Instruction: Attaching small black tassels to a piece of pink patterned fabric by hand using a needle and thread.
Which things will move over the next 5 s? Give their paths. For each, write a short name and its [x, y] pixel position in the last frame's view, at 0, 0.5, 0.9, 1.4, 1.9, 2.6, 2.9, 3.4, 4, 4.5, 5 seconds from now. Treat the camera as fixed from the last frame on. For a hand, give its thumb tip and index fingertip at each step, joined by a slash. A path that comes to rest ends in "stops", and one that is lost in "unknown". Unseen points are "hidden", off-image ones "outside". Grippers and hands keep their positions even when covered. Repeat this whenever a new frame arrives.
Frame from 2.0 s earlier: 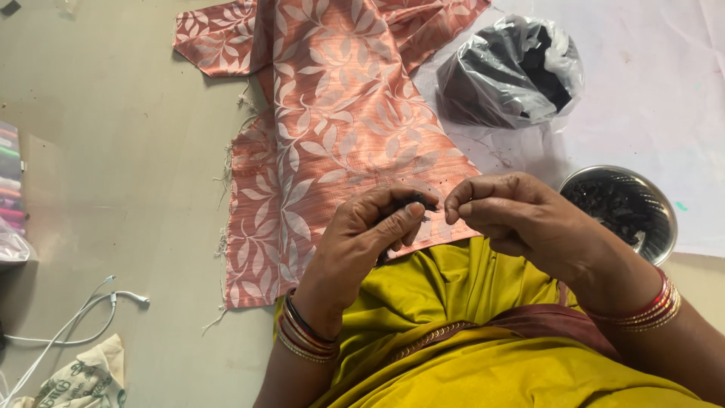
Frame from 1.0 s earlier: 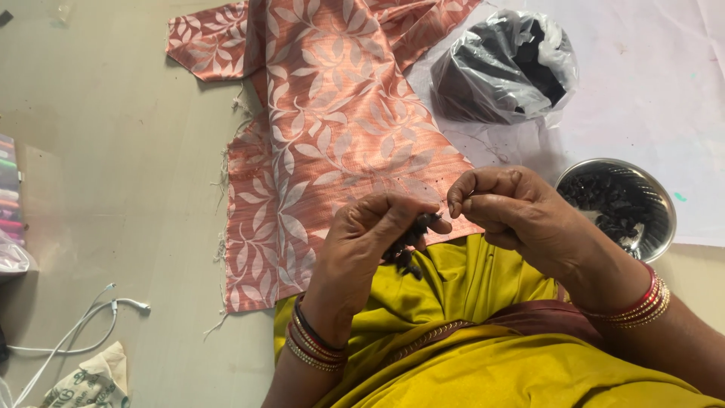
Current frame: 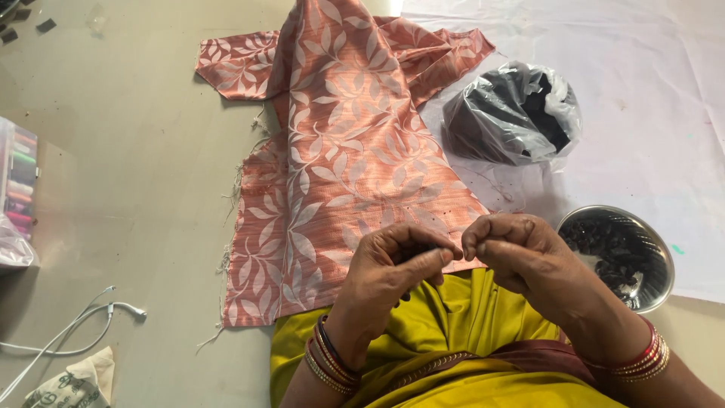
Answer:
string of black tassels: [408, 272] [408, 279] [401, 248] [411, 229] [379, 249] [394, 234] [423, 257] [438, 274] [426, 290] [439, 288] [441, 288]
left hand: [441, 254]/[448, 248] [437, 251]/[442, 247] [435, 238]/[441, 232] [440, 240]/[443, 229] [400, 197]/[403, 184] [407, 202]/[409, 195] [443, 264]/[448, 264] [460, 282]/[465, 285] [452, 275]/[454, 276] [466, 268]/[474, 267] [457, 271]/[462, 265]
right hand: [483, 249]/[469, 252] [479, 247]/[473, 248] [540, 248]/[525, 266] [526, 262]/[510, 280] [521, 267]/[507, 280] [602, 271]/[586, 277] [653, 319]/[645, 321] [554, 254]/[555, 245] [563, 261]/[581, 237] [517, 258]/[511, 250] [483, 273]/[477, 256]

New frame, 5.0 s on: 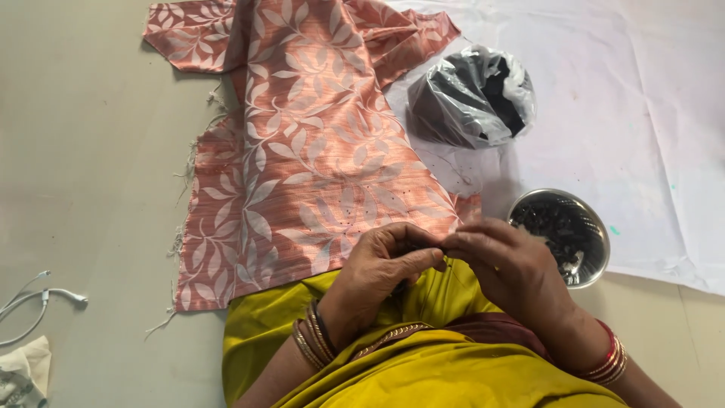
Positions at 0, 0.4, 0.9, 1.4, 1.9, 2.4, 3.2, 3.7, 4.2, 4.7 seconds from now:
string of black tassels: [417, 270] [418, 270] [420, 270] [422, 284] [422, 274] [422, 266] [395, 263] [376, 261] [376, 275] [379, 271]
left hand: [433, 253]/[438, 248] [432, 262]/[436, 261] [440, 288]/[438, 277] [444, 309]/[441, 301] [448, 303]/[445, 286] [444, 279]/[443, 266] [436, 282]/[434, 270] [392, 220]/[404, 221] [393, 229]/[405, 224] [397, 228]/[404, 226]
right hand: [458, 256]/[453, 239] [475, 277]/[448, 243] [454, 282]/[457, 299] [461, 293]/[473, 319] [464, 287]/[478, 310] [455, 276]/[457, 289] [464, 288]/[447, 258] [483, 243]/[466, 257] [519, 239]/[507, 246] [433, 261]/[409, 236]

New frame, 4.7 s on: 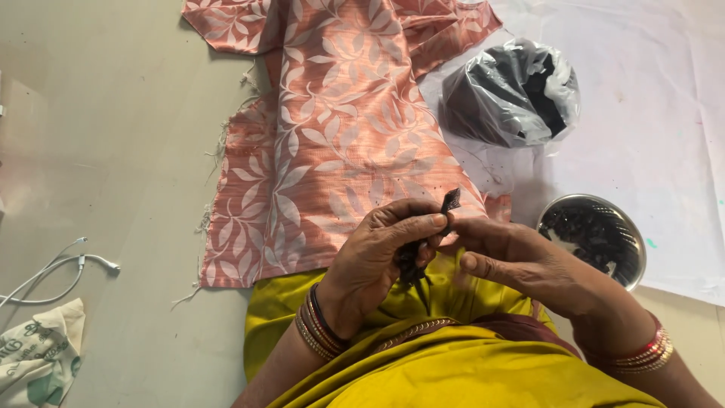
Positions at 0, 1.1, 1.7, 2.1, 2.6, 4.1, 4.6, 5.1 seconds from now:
string of black tassels: [411, 261] [422, 229] [428, 247] [428, 222] [421, 232] [447, 248] [432, 236] [430, 229]
small black tassel: [451, 201] [431, 186] [456, 217] [452, 198] [455, 215] [467, 242] [456, 226] [451, 218]
left hand: [433, 219]/[441, 216] [428, 206]/[429, 199] [449, 232]/[455, 221] [450, 220]/[447, 213] [454, 231]/[452, 225] [460, 252]/[472, 246] [452, 242]/[448, 231] [450, 233]/[443, 227]
right hand: [468, 255]/[441, 227] [469, 233]/[463, 223] [477, 224]/[469, 230] [471, 238]/[476, 232] [483, 223]/[486, 228] [475, 225]/[484, 232] [495, 279]/[503, 303] [683, 227]/[548, 186]

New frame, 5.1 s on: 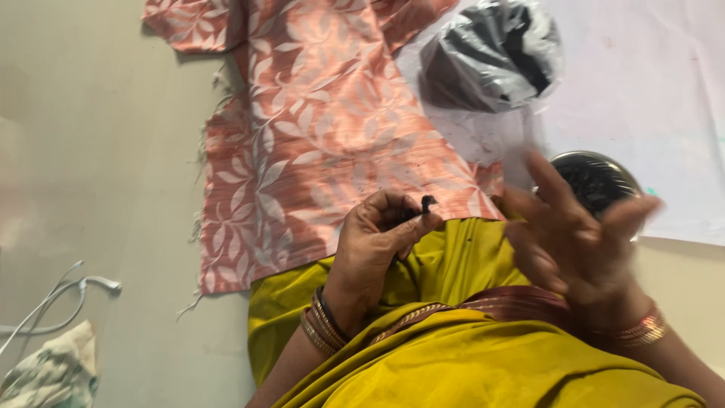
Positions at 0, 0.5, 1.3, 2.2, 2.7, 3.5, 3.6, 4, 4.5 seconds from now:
string of black tassels: [408, 218] [407, 231] [410, 231] [420, 236] [419, 234] [412, 241] [402, 239] [397, 257] [387, 243]
small black tassel: [428, 203] [429, 214] [430, 233] [445, 239] [442, 225] [454, 224] [445, 220] [413, 205] [408, 207]
left hand: [429, 219]/[421, 213] [437, 233]/[432, 226] [430, 234]/[433, 224] [443, 245]/[444, 234] [439, 236]/[431, 220] [438, 238]/[442, 226] [428, 226]/[428, 219] [414, 219]/[418, 208] [407, 219]/[408, 210]
right hand: [670, 183]/[525, 156] [477, 281]/[432, 195] [542, 174]/[509, 190] [639, 222]/[639, 203] [482, 255]/[456, 249] [517, 245]/[436, 190] [503, 267]/[425, 201] [482, 241]/[437, 220] [664, 156]/[661, 163]

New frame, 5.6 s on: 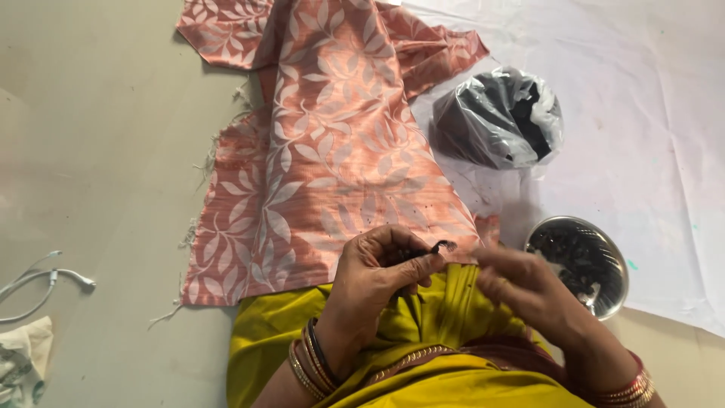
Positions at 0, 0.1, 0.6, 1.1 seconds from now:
string of black tassels: [408, 258] [400, 263] [377, 258] [376, 261]
small black tassel: [443, 245] [434, 232] [398, 210] [401, 209]
left hand: [433, 259]/[427, 254] [422, 248]/[417, 242] [389, 227]/[387, 223] [390, 225]/[390, 223]
right hand: [486, 271]/[461, 245] [519, 298]/[494, 294] [545, 315]/[514, 294] [642, 271]/[625, 248]

